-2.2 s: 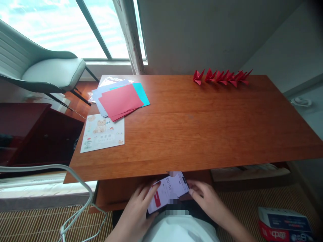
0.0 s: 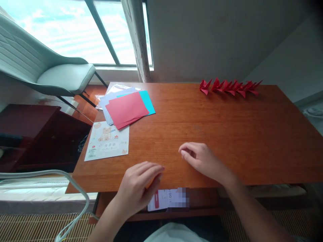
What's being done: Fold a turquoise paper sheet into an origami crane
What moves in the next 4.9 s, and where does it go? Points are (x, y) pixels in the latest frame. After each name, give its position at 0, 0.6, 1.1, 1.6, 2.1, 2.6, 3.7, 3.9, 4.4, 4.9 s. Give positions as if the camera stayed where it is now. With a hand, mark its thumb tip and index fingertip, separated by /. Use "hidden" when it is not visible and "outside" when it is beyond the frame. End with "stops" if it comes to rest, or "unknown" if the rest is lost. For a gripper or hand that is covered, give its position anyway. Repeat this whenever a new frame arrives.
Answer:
stack of red paper sheets: (127, 110) (127, 107) (125, 106) (124, 106) (122, 105) (104, 96) (112, 146) stops
turquoise paper sheet: (147, 102) (147, 102) (147, 102) (147, 102) (147, 102) (147, 102) (133, 105) (146, 102) (182, 136) (180, 140)
left hand: (158, 174)/(165, 172) (136, 121)/(133, 110) (128, 121)/(132, 115) (131, 119)/(131, 110) (119, 112)/(119, 116) (93, 106)/(93, 101) (102, 168)/(116, 151) (114, 152)/(122, 142) (160, 145)/(165, 139) (171, 157)/(176, 152)
right hand: (183, 151)/(180, 157) (151, 100)/(153, 93) (149, 99)/(150, 92) (138, 101)/(137, 98) (141, 122)/(139, 109) (141, 115)/(139, 112) (147, 109)/(144, 112) (163, 109)/(156, 108) (185, 154)/(175, 153) (191, 158)/(182, 154)

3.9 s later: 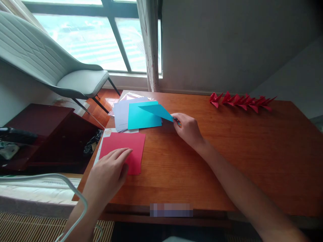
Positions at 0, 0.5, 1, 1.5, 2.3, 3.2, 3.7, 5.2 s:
turquoise paper sheet: (157, 112) (192, 149) (191, 154) (193, 153) (185, 158) (184, 156) (184, 159) (186, 161)
left hand: (125, 161)/(132, 151) (171, 158)/(176, 151) (181, 171)/(186, 166) (183, 177)/(195, 163) (198, 194)/(199, 170) (199, 184)/(196, 161) stops
right hand: (174, 121)/(167, 118) (195, 169)/(184, 167) (202, 174)/(192, 170) (205, 163)/(199, 157) (201, 163)/(192, 152) (202, 171)/(196, 160) (206, 162)/(202, 151) (204, 156)/(203, 157)

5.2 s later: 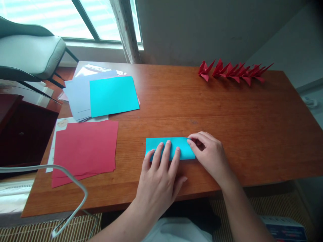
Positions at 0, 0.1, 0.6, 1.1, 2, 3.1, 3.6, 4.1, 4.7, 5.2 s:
turquoise paper sheet: (170, 148) (170, 148) (166, 149) (165, 149) (165, 149) (161, 150) (169, 149) stops
left hand: (184, 174)/(179, 150) (185, 175)/(179, 150) (187, 177)/(180, 152) (187, 178)/(179, 152) (186, 177)/(179, 151) (187, 178)/(178, 154) (186, 177)/(180, 151) (187, 176)/(180, 150) (177, 165)/(178, 151) (169, 156)/(174, 151)
right hand: (190, 141)/(188, 142) (189, 140)/(187, 139) (173, 140)/(168, 141) (174, 139)/(168, 140) (174, 139)/(168, 140) (157, 135)/(149, 140) (172, 123)/(161, 125) (197, 143)/(191, 138) (185, 166)/(177, 156) (180, 170)/(172, 159)

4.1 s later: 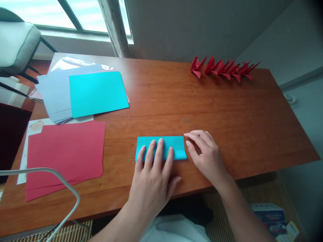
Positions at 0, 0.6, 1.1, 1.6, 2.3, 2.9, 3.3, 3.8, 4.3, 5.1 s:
left hand: (180, 175)/(174, 150) (170, 166)/(171, 150) (162, 157)/(167, 151) (161, 158)/(167, 151) (162, 159)/(167, 151) (161, 160)/(168, 151) (146, 162)/(163, 154) (126, 177)/(137, 163) (156, 165)/(159, 160) (145, 150)/(142, 147)
right hand: (190, 142)/(184, 136) (178, 166)/(170, 156) (174, 170)/(165, 160) (175, 173)/(168, 162) (182, 175)/(172, 160) (180, 175)/(169, 162) (180, 176)/(170, 162) (173, 170)/(169, 160) (166, 161)/(161, 156) (184, 141)/(175, 141)

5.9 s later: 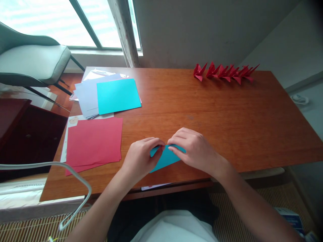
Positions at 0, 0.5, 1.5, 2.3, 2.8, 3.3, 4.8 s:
turquoise paper sheet: (166, 157) (168, 156) (187, 148) (180, 138) (177, 146) (178, 139) (172, 135)
left hand: (161, 148)/(165, 149) (158, 149)/(161, 153) (153, 143)/(153, 145) (179, 148)/(176, 134) (169, 143)/(175, 141) (163, 137)/(167, 133) (153, 135)/(148, 120)
right hand: (170, 147)/(169, 147) (186, 137)/(186, 142) (193, 133)/(193, 135) (178, 141)/(180, 146) (185, 142)/(189, 151) (195, 135)/(193, 136) (189, 144)/(186, 145)

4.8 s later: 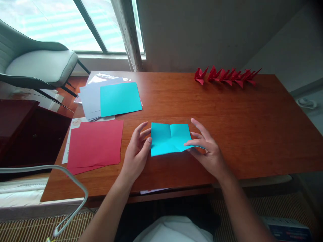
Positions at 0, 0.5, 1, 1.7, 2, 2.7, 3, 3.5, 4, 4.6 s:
left hand: (152, 139)/(148, 124) (155, 160)/(168, 150) (157, 143)/(155, 125) (183, 166)/(181, 143) (184, 167)/(180, 144) (184, 163)/(180, 140) stops
right hand: (188, 149)/(185, 150) (187, 156)/(176, 152) (187, 141)/(183, 139) (178, 128)/(172, 126) (176, 127)/(171, 128) (177, 127)/(172, 130) (175, 128)/(172, 130) (175, 128)/(172, 130) (175, 128)/(172, 130) (193, 128)/(187, 129)

